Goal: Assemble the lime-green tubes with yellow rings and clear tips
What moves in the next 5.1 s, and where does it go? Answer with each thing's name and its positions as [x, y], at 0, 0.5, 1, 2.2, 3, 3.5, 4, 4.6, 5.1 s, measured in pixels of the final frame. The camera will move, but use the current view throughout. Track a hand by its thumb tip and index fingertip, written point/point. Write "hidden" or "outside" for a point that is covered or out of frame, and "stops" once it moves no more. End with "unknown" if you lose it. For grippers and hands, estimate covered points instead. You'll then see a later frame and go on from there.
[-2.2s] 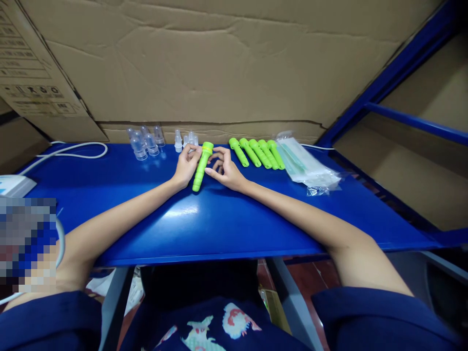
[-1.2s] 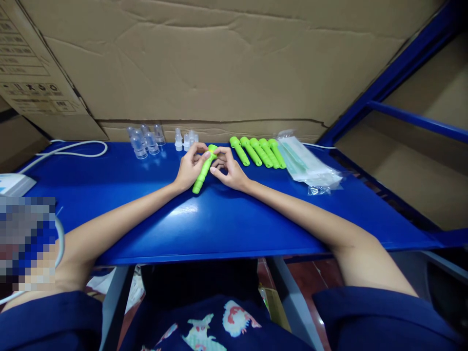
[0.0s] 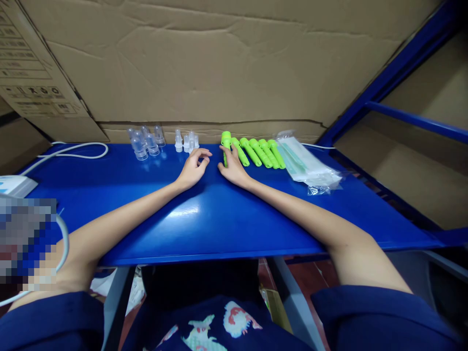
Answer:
lime-green tube: [226, 147] [229, 147] [226, 152] [208, 159] [209, 158] [210, 156] [211, 156] [211, 160] [219, 177]
clear plastic tip: [186, 144] [186, 144] [185, 142] [175, 139] [188, 141] [193, 143] [193, 143] [192, 144] [203, 153]
left hand: [207, 159]/[212, 156] [208, 160]/[213, 158] [196, 154]/[198, 138] [183, 139]/[173, 130] [199, 147]/[189, 134] [206, 156]/[195, 138] [208, 161]/[194, 134] [208, 161]/[192, 128] [210, 169]/[205, 141]
right hand: [219, 165]/[217, 147] [223, 166]/[220, 148] [222, 166]/[218, 151] [213, 166]/[207, 157] [212, 167]/[207, 157] [213, 164]/[209, 155] [212, 165]/[209, 153] [213, 159]/[209, 151] [210, 164]/[205, 154]

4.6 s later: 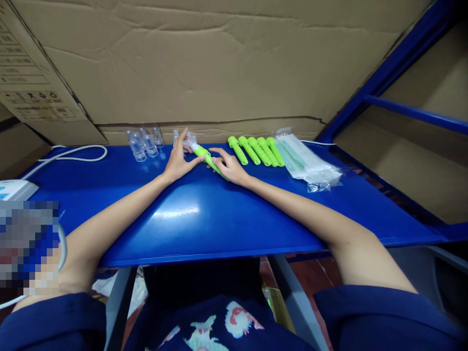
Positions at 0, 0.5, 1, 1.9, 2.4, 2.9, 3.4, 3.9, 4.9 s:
lime-green tube: [209, 160] [218, 177] [219, 173] [217, 158] stops
lime-green tube: [238, 150] [238, 150] [238, 150] [238, 150] [238, 150] [238, 150] [238, 150] [226, 146] [196, 143]
clear plastic tip: [190, 144] [201, 153] [211, 150] [217, 143] [216, 139] stops
left hand: [206, 161]/[189, 128] [208, 168]/[203, 141] [206, 164]/[208, 152] [219, 178]/[224, 174] [218, 177]/[225, 167] [218, 177]/[224, 168] [216, 169]/[219, 162] [181, 150]/[181, 132] [185, 134]/[174, 130]
right hand: [211, 159]/[207, 151] [208, 163]/[203, 154] [213, 159]/[211, 152] [217, 154]/[215, 146] [218, 152]/[216, 146] [217, 152]/[216, 148] [227, 150]/[227, 139] [231, 155]/[233, 148] [220, 155]/[214, 146]

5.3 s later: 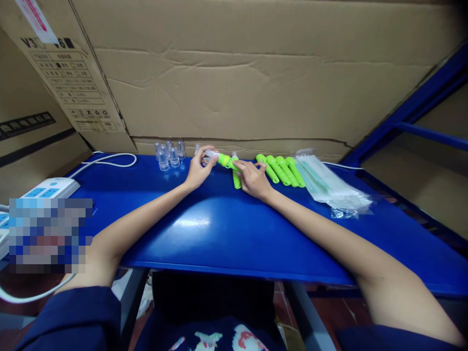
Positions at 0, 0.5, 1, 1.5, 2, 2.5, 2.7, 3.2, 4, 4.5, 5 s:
lime-green tube: [233, 164] [237, 167] [239, 171] [239, 174] [240, 174] [242, 173] [240, 174] [253, 171] [248, 175] stops
clear plastic tip: [211, 154] [219, 157] [225, 167] [227, 168] [229, 168] [230, 165] [229, 166] [248, 143] [244, 156] stops
left hand: [219, 156]/[213, 149] [225, 163]/[221, 149] [234, 173]/[230, 164] [224, 164]/[221, 157] [231, 171]/[227, 163] [237, 175]/[232, 157] [236, 171]/[233, 169] [233, 176]/[236, 171] [237, 189]/[244, 183] [234, 180]/[238, 173] [204, 160]/[208, 147]
right hand: [239, 171]/[232, 163] [237, 172]/[234, 159] [238, 175]/[226, 162] [238, 173]/[227, 163] [236, 173]/[229, 162] [236, 173]/[231, 161] [236, 174]/[230, 162] [242, 160]/[249, 150] [240, 161]/[248, 168] [257, 152]/[262, 153] [258, 161]/[261, 158]

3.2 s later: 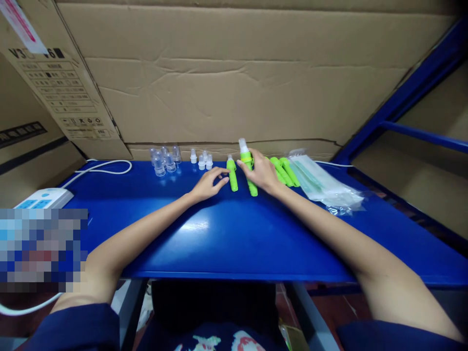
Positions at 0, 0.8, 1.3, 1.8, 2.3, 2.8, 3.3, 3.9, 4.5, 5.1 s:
lime-green tube: [263, 169] [263, 169] [263, 169] [263, 169] [261, 173] [259, 175] [259, 170] [229, 168] [232, 172] [229, 172]
clear plastic tip: [243, 145] [239, 158] stops
clear plastic tip: [201, 163] [201, 163] [201, 163] [201, 163] [201, 163] [202, 162] [202, 161] [208, 160] [209, 163] [212, 164]
left hand: [229, 179]/[232, 174] [234, 191]/[240, 185] [230, 182]/[234, 176] [200, 164]/[203, 150] [202, 167]/[206, 157] [202, 169]/[206, 163] [205, 165]/[203, 159] [212, 165]/[206, 157] [213, 167]/[207, 158] [218, 172]/[214, 160]
right hand: [238, 162]/[244, 152] [236, 163]/[244, 170] [253, 154]/[257, 154] [254, 162]/[257, 159] [253, 166]/[257, 162] [249, 171]/[256, 174] [251, 165]/[255, 156] [224, 169]/[220, 156] [224, 172]/[220, 161] [223, 172]/[220, 160]

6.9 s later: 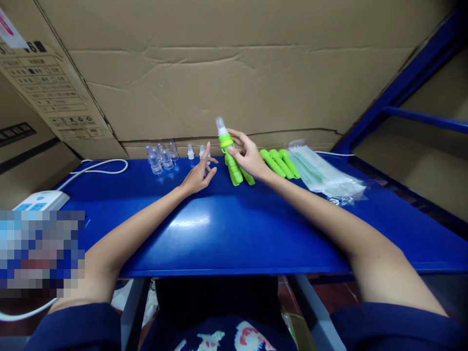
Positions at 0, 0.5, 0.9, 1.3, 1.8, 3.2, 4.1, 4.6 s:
lime-green tube: [230, 159] [225, 167] [216, 168] [220, 164] [238, 153] [225, 162] [228, 161] [223, 161]
clear plastic tip: [221, 126] [215, 137] [199, 156] [204, 157] [193, 157] [190, 157] [209, 160] [205, 160]
left hand: [217, 170]/[213, 146] [216, 170]/[215, 147] [190, 157]/[185, 136] [196, 153]/[199, 154] [182, 153]/[187, 155] [184, 151]/[188, 157] [207, 157]/[206, 158] [217, 165]/[212, 155]
right hand: [227, 148]/[224, 128] [220, 159]/[218, 139] [216, 170]/[204, 158] [220, 166]/[211, 157] [238, 156]/[233, 143] [228, 162]/[215, 156] [226, 162]/[222, 156] [223, 162]/[217, 158]

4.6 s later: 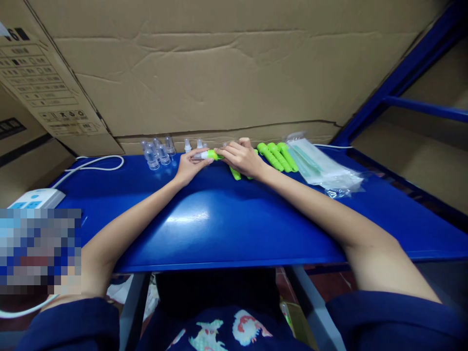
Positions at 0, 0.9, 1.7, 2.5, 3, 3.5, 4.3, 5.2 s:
lime-green tube: [220, 155] [219, 139] [221, 150] [228, 170] [226, 174] stops
left hand: [214, 160]/[209, 150] [202, 155]/[199, 145] [198, 149]/[197, 151] [207, 156]/[206, 152] [206, 158]/[205, 156] [211, 160]/[206, 155] [204, 149]/[206, 153] [205, 151]/[208, 151]
right hand: [220, 157]/[214, 152] [236, 131]/[230, 127] [230, 147]/[235, 151] [219, 171]/[209, 154] [217, 173]/[208, 156] [219, 175]/[212, 154] [216, 174]/[209, 156] [217, 175]/[209, 158]

